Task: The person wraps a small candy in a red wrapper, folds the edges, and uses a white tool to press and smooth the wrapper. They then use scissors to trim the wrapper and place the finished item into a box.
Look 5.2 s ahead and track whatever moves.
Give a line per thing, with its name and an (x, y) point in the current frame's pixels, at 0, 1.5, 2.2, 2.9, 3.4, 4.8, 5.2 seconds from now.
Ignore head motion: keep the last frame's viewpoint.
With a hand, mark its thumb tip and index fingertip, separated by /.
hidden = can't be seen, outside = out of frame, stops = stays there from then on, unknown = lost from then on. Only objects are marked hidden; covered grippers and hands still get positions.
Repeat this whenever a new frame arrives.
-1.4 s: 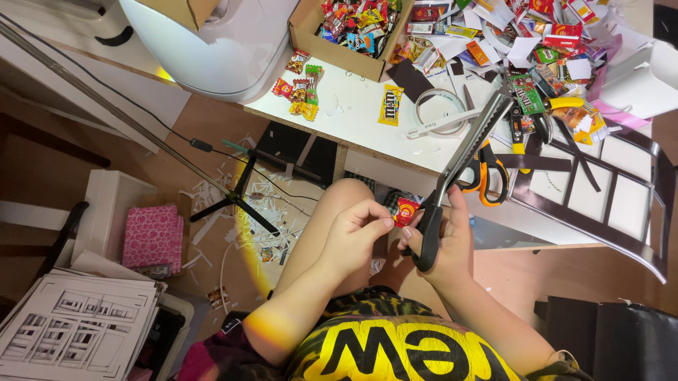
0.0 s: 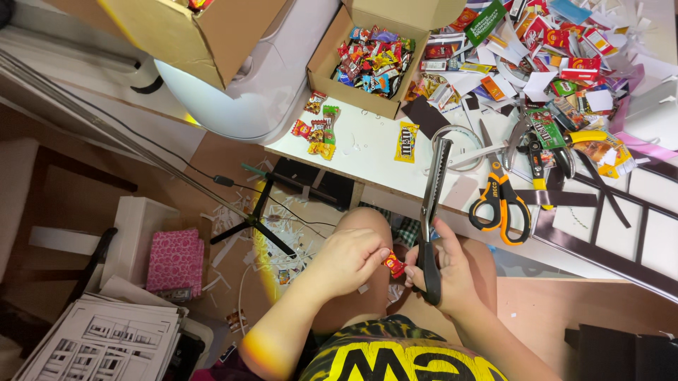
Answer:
black-handled pinking shears: (429, 217) (453, 189) (465, 188) (474, 193) (463, 191) (572, 171) (571, 169)
small red candy packet: (394, 265) (409, 251) (415, 242) (424, 231) (421, 225) (327, 115) (318, 116)
left hand: (385, 250)/(371, 257) (402, 240)/(394, 251) (404, 237)/(402, 243) (415, 230)/(414, 228) (411, 224)/(408, 230) (330, 123)/(317, 106) (404, 163)/(396, 137)
right hand: (408, 272)/(435, 220) (425, 250)/(457, 196) (431, 243)/(467, 193) (435, 241)/(474, 200) (426, 238)/(467, 194) (574, 225)/(580, 194) (579, 226)/(574, 191)

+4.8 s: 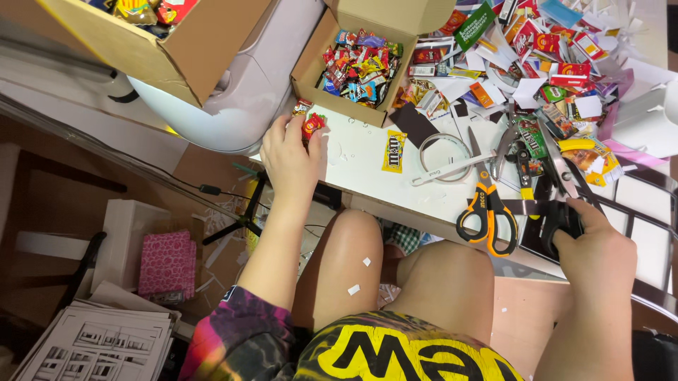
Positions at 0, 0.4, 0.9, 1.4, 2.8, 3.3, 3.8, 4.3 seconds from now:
left hand: (316, 135)/(302, 117) (391, 177)/(383, 151) (443, 194)/(444, 168) (460, 182)/(446, 132) (424, 151)/(419, 154) (429, 159)/(422, 137) (423, 159)/(423, 142) (423, 154)/(422, 151)
right hand: (563, 236)/(569, 204) (567, 239)/(563, 202) (484, 220)/(483, 194) (473, 165)/(471, 146) (437, 167)/(436, 143) (454, 148)/(444, 151) (441, 153)/(440, 137) (434, 157)/(436, 155)

